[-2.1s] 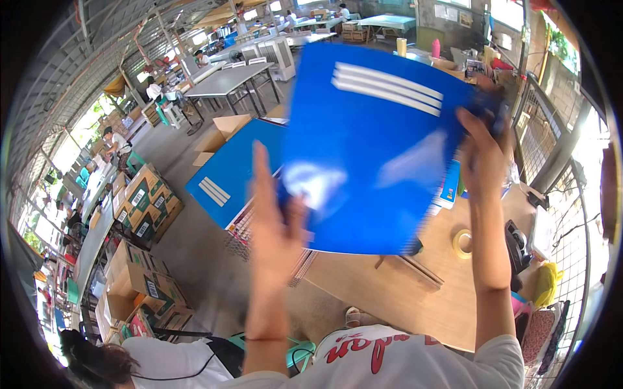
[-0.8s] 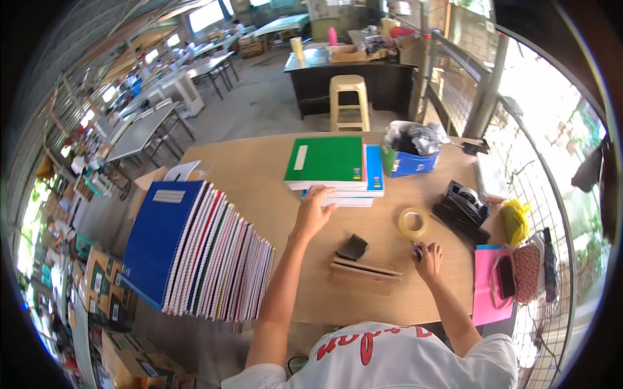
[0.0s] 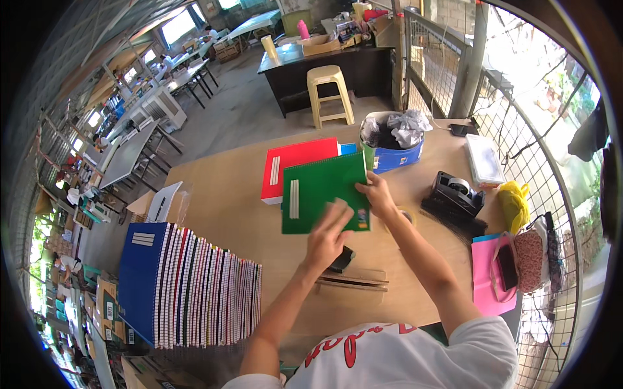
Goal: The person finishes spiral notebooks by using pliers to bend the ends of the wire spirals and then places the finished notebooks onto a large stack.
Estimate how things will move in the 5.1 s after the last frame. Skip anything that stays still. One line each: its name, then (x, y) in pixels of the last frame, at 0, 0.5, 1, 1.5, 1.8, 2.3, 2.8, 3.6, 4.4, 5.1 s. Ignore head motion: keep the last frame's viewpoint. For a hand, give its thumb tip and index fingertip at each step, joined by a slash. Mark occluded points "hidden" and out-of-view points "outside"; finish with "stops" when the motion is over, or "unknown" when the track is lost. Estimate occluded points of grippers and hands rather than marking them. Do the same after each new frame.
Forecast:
green notebook: (325, 194) (303, 262) (319, 274) (341, 286) (347, 287) (348, 283) (347, 287) (340, 285) (341, 286) (352, 288)
dark green rubber pad: (343, 259) (343, 259) (343, 259) (343, 259) (343, 259) (343, 259) (343, 259) (343, 259) (405, 277) (395, 267)
wire spiral: hidden hidden hidden hidden hidden (452, 261) (402, 278) (395, 284) (425, 285) (426, 285)
left hand: (348, 230)/(348, 211) (273, 254)/(272, 245) (292, 272)/(291, 263) (377, 285)/(384, 272) (403, 283)/(391, 273) (394, 282)/(392, 276) (393, 283)/(393, 279) (394, 287)/(393, 280) (390, 292)/(382, 286) (389, 291)/(377, 266)
right hand: (355, 184)/(353, 175) (344, 262)/(341, 253) (364, 276)/(359, 269) (405, 266)/(402, 255) (430, 218)/(431, 213) (413, 273)/(408, 268) (406, 284)/(406, 277) (397, 285)/(399, 278) (413, 281)/(400, 277) (398, 278)/(395, 261)

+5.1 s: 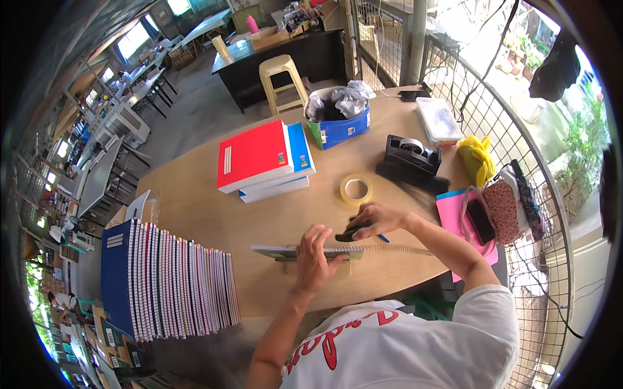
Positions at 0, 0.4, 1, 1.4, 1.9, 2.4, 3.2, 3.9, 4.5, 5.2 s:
green notebook: (304, 254) (307, 252) (313, 251) (312, 256) (315, 253) (315, 253) (308, 254) (319, 251) (339, 250) (346, 249)
blue-handled pliers: (382, 237) (382, 237) (382, 237) (382, 237) (382, 237) (382, 237) (382, 237) (383, 216) (298, 201) (312, 211)
dark green rubber pad: (352, 232) (345, 227) (326, 233) (313, 238) (305, 234) (297, 231) (282, 239) (294, 224) stops
wire spiral: (389, 248) (370, 243) (348, 244) (354, 260) (333, 246) (331, 247) (324, 252) (321, 242) (344, 245) (354, 243)
left hand: (348, 257)/(328, 231) (337, 256)/(314, 232) (322, 252)/(296, 234) (297, 251)/(269, 242) (297, 253)/(270, 242) (296, 252)/(268, 239) (274, 249)/(253, 235) (274, 245)/(267, 238) (300, 237)/(279, 213) (309, 235)/(282, 211)
right hand: (357, 243)/(353, 228) (348, 240)/(345, 228) (328, 243)/(324, 232) (317, 250)/(309, 238) (308, 241)/(304, 236) (298, 238)/(299, 234) (286, 242)/(289, 237) (378, 226)/(382, 212) (311, 226)/(303, 222) (326, 227)/(310, 223)

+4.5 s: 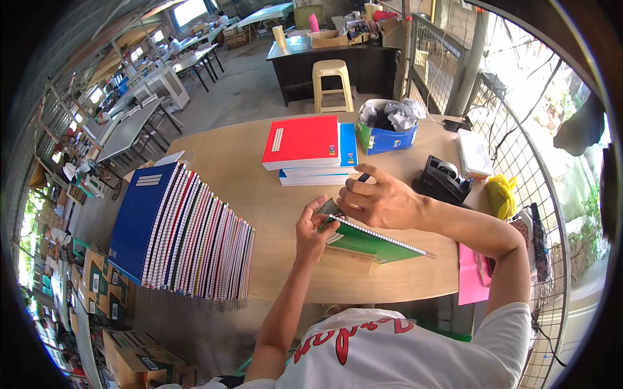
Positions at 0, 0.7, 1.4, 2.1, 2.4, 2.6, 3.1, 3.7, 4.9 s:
green notebook: (373, 243) (379, 243) (342, 232) (130, 221) (137, 221) stops
red notebook: (302, 140) (302, 140) (302, 140) (302, 140) (302, 140) (302, 140) (301, 143) (300, 127) (332, 239)
blue-handled pliers: (358, 183) (371, 194) (356, 229) (140, 149) (151, 158) (213, 145) (396, 229) (409, 223) (409, 223)
wire spiral: (382, 236) (391, 237) (226, 224) (105, 200) hidden hidden hidden hidden hidden
left hand: (340, 223)/(325, 196) (350, 222)/(328, 195) (314, 225)/(294, 204) (102, 239)/(89, 229) (116, 253)/(103, 250) (131, 275)/(101, 265) (270, 154)/(260, 156) (260, 145)/(254, 141) (346, 250)/(341, 228)
right hand: (360, 211)/(354, 204) (373, 214)/(361, 207) (359, 215)/(361, 191) (159, 170)/(163, 161) (170, 176)/(174, 160) (227, 156)/(238, 130) (393, 236)/(404, 219) (363, 183)/(381, 157) (365, 253)/(365, 244)

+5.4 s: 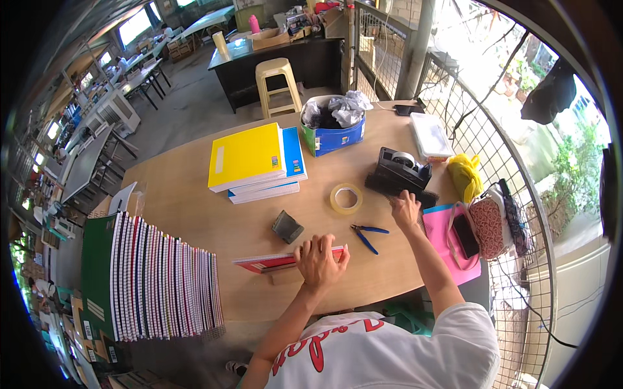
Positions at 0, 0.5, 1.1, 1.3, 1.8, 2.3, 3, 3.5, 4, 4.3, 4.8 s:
wire spiral: hidden (377, 226) (384, 232) (346, 250) (394, 234) (399, 240) hidden hidden hidden hidden hidden
left hand: (344, 245)/(331, 238) (343, 244)/(333, 237) (333, 254)/(336, 246) (332, 254)/(334, 248) (338, 277)/(343, 272) (340, 268)/(343, 264) (343, 258)/(344, 251) (360, 248)/(348, 247) (358, 250)/(346, 246) (356, 252)/(345, 246) (349, 253)/(335, 246)
right hand: (391, 204)/(393, 201) (371, 229)/(358, 219) (352, 249)/(345, 244) (351, 255)/(347, 249) (356, 270)/(352, 265) (356, 270)/(353, 263) (352, 255)/(352, 249) (307, 241)/(284, 232) (321, 243)/(307, 230) (325, 238)/(315, 225) (328, 242)/(325, 230)

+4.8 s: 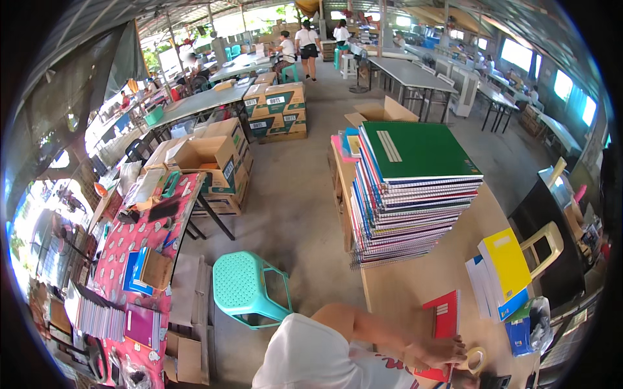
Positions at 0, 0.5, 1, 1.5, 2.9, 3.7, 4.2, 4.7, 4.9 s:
red notebook: (442, 326) (444, 328) (450, 338) (445, 339) (441, 342) (439, 339) (448, 358) (448, 367) (449, 361)
blue-handled pliers: (477, 386) (477, 386) (477, 386) (477, 386) (477, 386) (477, 386) (487, 353) (497, 338) (479, 339)
dark green rubber pad: hidden (452, 379) (455, 364) (453, 354) (457, 322) (448, 320) stops
wire spiral: hidden outside outside (435, 388) (442, 353) (443, 346) (454, 363) (460, 374) (471, 357)
left hand: (445, 374)/(454, 363) (443, 367)/(469, 357) (443, 362)/(466, 348) (442, 349)/(460, 330) (444, 326)/(460, 297) (447, 304)/(450, 297) (460, 327)/(476, 313) (463, 338)/(480, 319) (462, 336)/(478, 315)
right hand: (450, 355)/(455, 349) (448, 375)/(445, 373) (456, 367)/(454, 358) (450, 356)/(450, 351) (461, 318)/(453, 321) (449, 360)/(463, 365) (478, 359)/(493, 351) (479, 348)/(483, 345) (468, 353)/(478, 348)

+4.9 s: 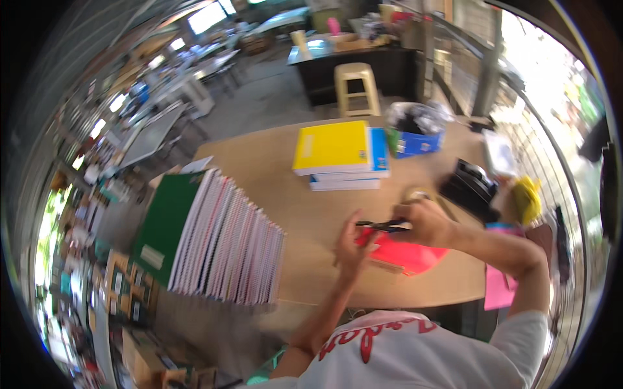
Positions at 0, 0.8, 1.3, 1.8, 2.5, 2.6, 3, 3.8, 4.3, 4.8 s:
red notebook: (401, 253) (195, 176) (176, 221) (171, 216) stops
yellow notebook: (332, 147) (332, 147) (332, 147) (332, 147) (338, 150) (330, 151) (352, 165) (351, 237) (358, 245) (357, 245)
blue-handled pliers: (385, 226) (274, 123) (212, 163) (302, 168) (424, 236) stops
wire spiral: (400, 241) (262, 190) (195, 237) hidden hidden hidden hidden hidden hidden hidden
slotted wooden stand: (378, 266) (378, 266) (378, 266) (378, 266) (370, 243) stops
left hand: (378, 234)/(363, 210) (146, 226)/(124, 204) (142, 235)/(140, 224) (130, 243)/(117, 233) (307, 162)/(300, 162) (303, 159)/(296, 158) (309, 179)/(299, 171) (325, 254)/(319, 241) (403, 250)/(407, 237) (414, 243)/(411, 233)
right hand: (397, 237)/(397, 223) (259, 122)/(269, 86) (203, 179)/(219, 160) (284, 187)/(286, 151) (391, 265)/(386, 242) (392, 260)/(387, 239) (389, 168)/(402, 146) (382, 241)/(380, 231) (435, 223)/(437, 218) (463, 206)/(462, 193)

